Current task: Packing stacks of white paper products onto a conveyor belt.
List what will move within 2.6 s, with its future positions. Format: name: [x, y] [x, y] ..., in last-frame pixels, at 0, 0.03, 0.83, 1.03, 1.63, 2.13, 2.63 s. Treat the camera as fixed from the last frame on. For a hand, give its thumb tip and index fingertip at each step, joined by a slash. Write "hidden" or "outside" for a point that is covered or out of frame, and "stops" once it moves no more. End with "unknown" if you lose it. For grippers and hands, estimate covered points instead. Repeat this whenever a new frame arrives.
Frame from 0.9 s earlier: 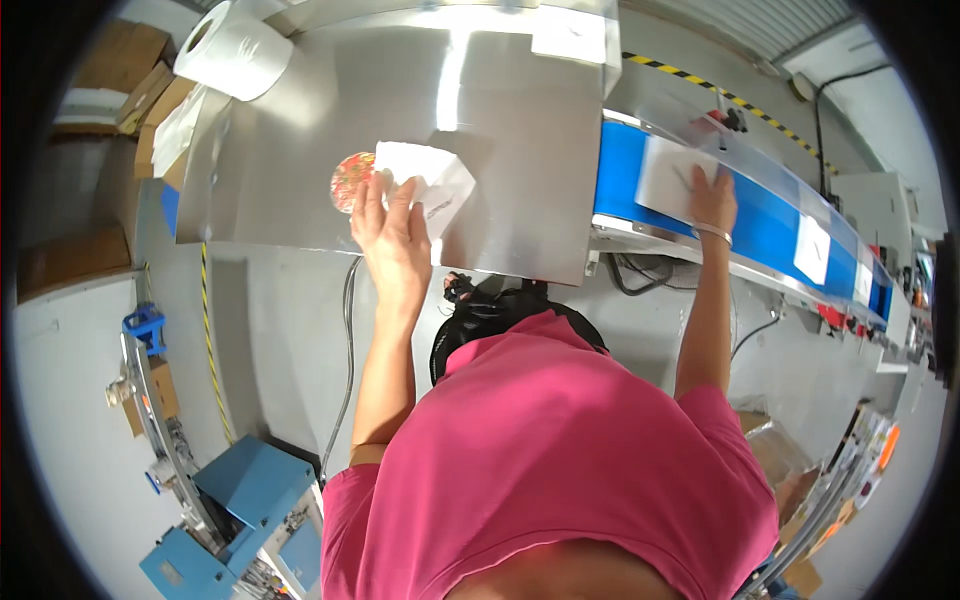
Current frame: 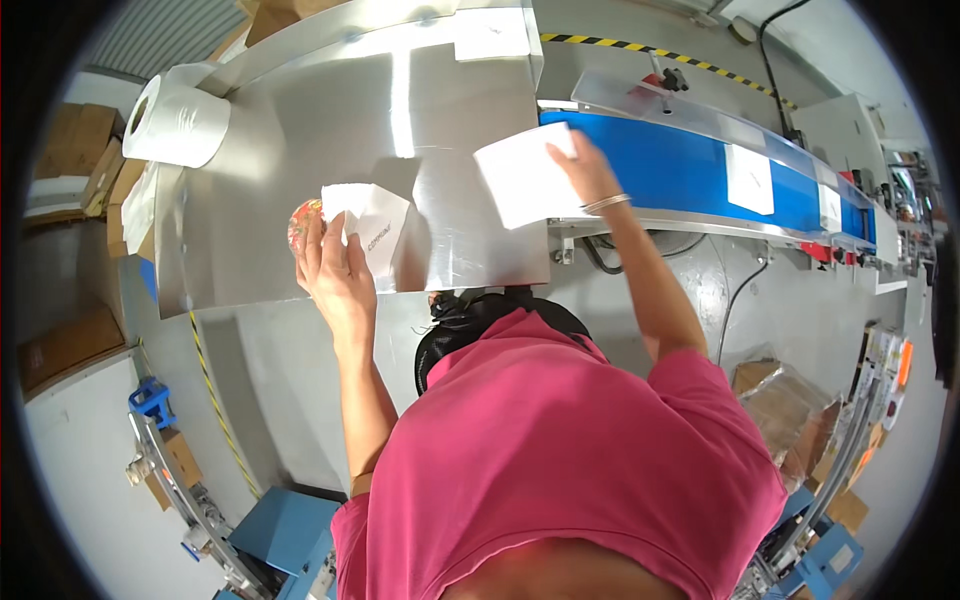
stack of white paper napkins: [530, 175] [550, 168] [866, 231] stops
stack of white paper napkins: [381, 229] [381, 229] [375, 226] [398, 214] [727, 174] [819, 206] [819, 206]
stack of white paper napkins: [343, 202] [343, 202] [341, 207] [347, 200] [457, 193] [627, 200] [718, 173]
left hand: [354, 239]/[340, 214] [354, 240]/[341, 215] [365, 244]/[361, 221] [368, 232]/[339, 205] [411, 218]/[413, 194] [606, 177]/[613, 157] [535, 246]/[534, 230]
right hand: [545, 150]/[554, 149] [570, 143]/[578, 148] [404, 213]/[382, 179] [419, 214]/[407, 191] [731, 160]/[754, 161] [633, 180]/[628, 169] [736, 164]/[756, 164]

